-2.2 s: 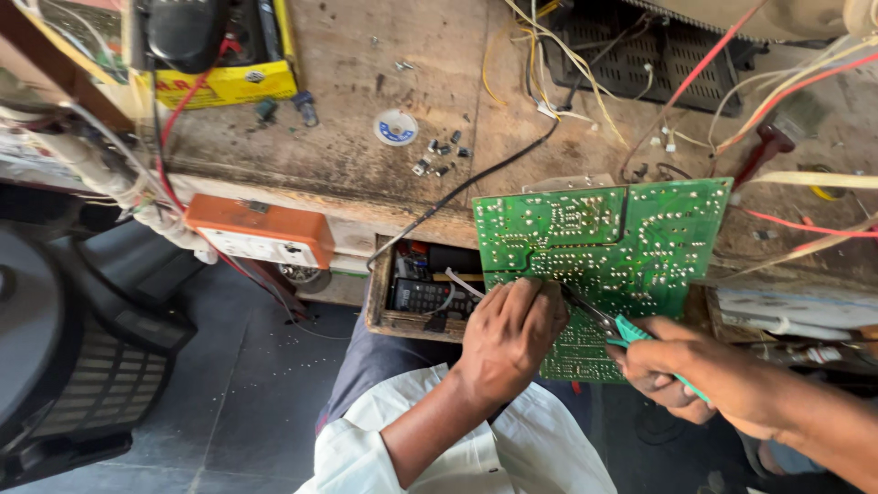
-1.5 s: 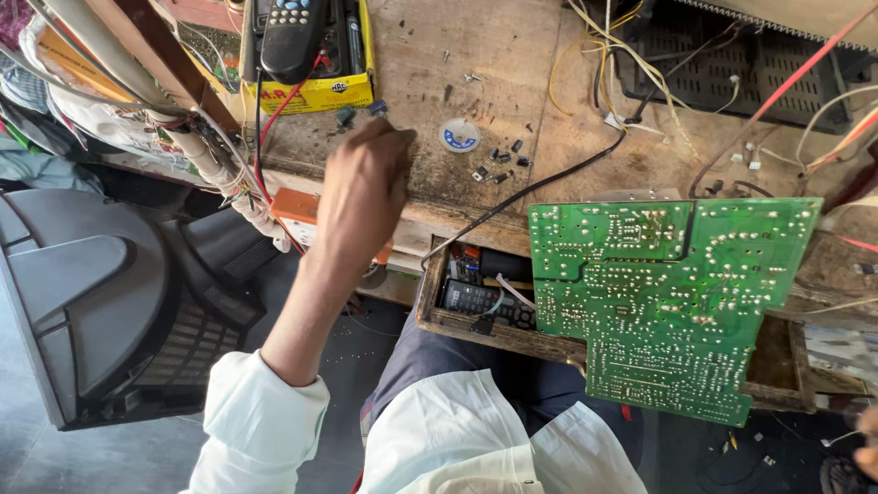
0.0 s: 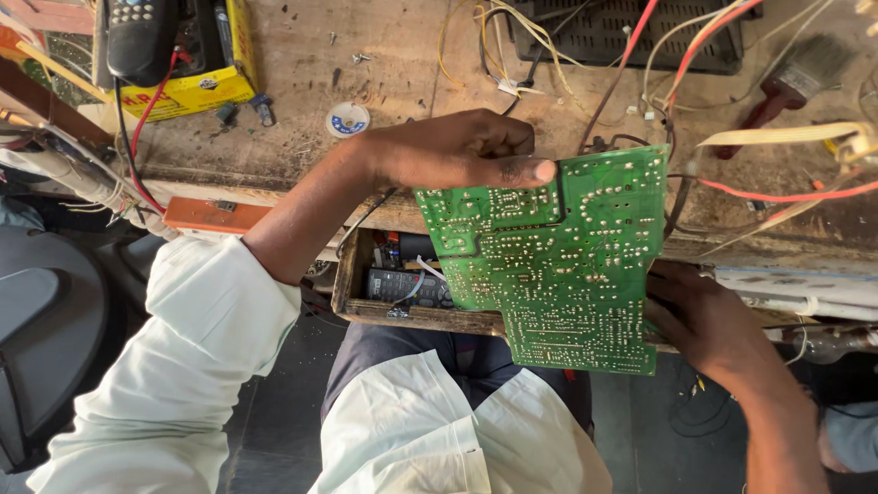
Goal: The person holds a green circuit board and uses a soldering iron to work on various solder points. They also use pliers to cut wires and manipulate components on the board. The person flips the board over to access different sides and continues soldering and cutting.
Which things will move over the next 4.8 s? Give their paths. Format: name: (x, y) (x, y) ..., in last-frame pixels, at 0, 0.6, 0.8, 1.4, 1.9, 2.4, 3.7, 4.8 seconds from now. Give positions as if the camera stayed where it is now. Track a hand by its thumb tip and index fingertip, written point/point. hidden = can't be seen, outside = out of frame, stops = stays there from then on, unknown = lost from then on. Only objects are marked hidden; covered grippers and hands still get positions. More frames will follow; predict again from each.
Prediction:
green and tan circuit board: (556, 254) (432, 207) (447, 156) (553, 219) (536, 184) (556, 220) stops
green-handled wire cutters: hidden (637, 303) (647, 302) (620, 372) stops
wooden drawer: (494, 295) (538, 313) (532, 284) (534, 353) (514, 339) (501, 352) (485, 338) (485, 338)
black remote control: (409, 287) (409, 287) (409, 287) (409, 287) (409, 287) (409, 287) (455, 368) (511, 316)
narrow tan circuit strip with ribbon cable: (441, 262) (441, 262) (441, 262) (441, 262) (441, 262) (441, 262) (441, 262) (473, 271)
left hand: (552, 179)/(500, 190) (398, 170)/(390, 162) (417, 227)/(377, 159) (538, 332)/(533, 280) (555, 311)/(570, 262) (484, 239)/(531, 181) (346, 330)/(372, 307) (352, 310)/(377, 280)
right hand: (646, 305)/(637, 278) (644, 315)/(653, 298) (582, 342)/(593, 314) (578, 423)/(577, 395) (555, 440)/(557, 418) (561, 429)/(552, 420) (497, 383)/(502, 357) (547, 353)/(565, 343)

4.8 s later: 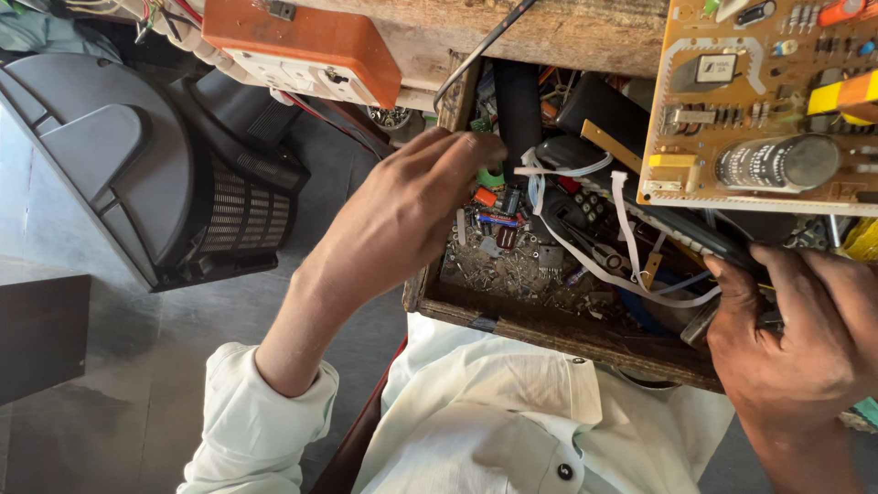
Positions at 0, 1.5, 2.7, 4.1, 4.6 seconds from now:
black remote control: (658, 213) (665, 217) (715, 240) (692, 236) (757, 225)
black power adapter with white label: (604, 117) (604, 117) (604, 117) (604, 117) (612, 181)
narrow tan circuit strip with ribbon cable: (613, 145) (616, 139) (600, 153) (597, 143) (581, 154)
small orange capacitor: (484, 196) hidden (495, 241) (480, 217) hidden
left hand: (449, 195)/(498, 145) (476, 207)/(511, 132) (483, 250)/(493, 187) (470, 210)/(473, 184) (517, 228)/(526, 200)
right hand: (729, 269)/(770, 257) (728, 266)/(764, 253) (714, 262)/(750, 246) (719, 263)/(761, 249) (620, 319)/(610, 298)

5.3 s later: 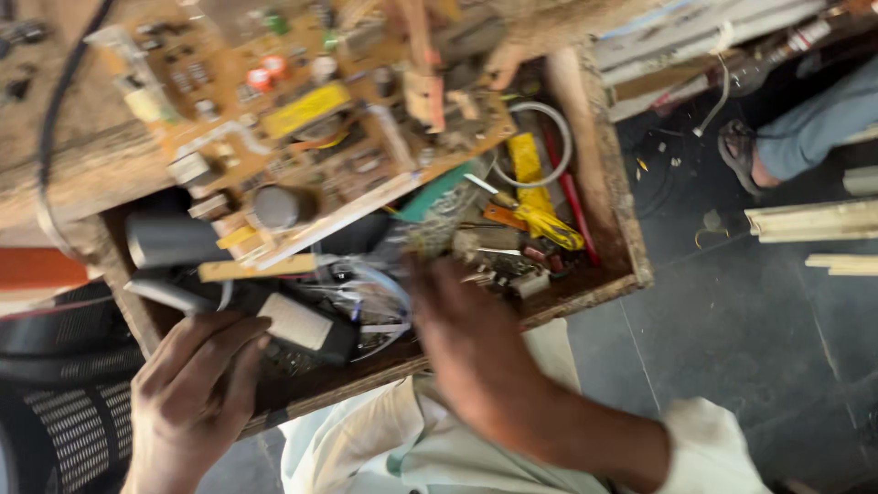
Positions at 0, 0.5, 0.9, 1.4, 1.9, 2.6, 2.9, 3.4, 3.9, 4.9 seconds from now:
green-handled wire cutters: (418, 220) (376, 262) stops
worn grey remote control: (432, 226) (395, 221) stops
black power adapter with white label: (295, 322) (304, 316) (306, 318) (300, 323) (298, 329) (282, 342) (281, 348) (280, 349) (278, 350) (298, 335)
small translucent grey sheet: hidden (441, 295) (441, 295) (441, 295) (441, 295) (441, 295) (441, 295) (441, 295) (473, 217) (490, 238)
yellow-handled screwdriver: (551, 228) (551, 228) (551, 228) (551, 228) (551, 228) (551, 228) (551, 228) (551, 228) (536, 225) (529, 195)
right hand: (439, 317)/(411, 258) (457, 351)/(419, 318) (517, 234)/(459, 221) (477, 308)/(459, 245) (491, 272)/(458, 270) (473, 287)/(458, 271) (466, 294)/(447, 268) (471, 289)/(449, 265) (494, 232)/(508, 222) (570, 240)/(522, 207)

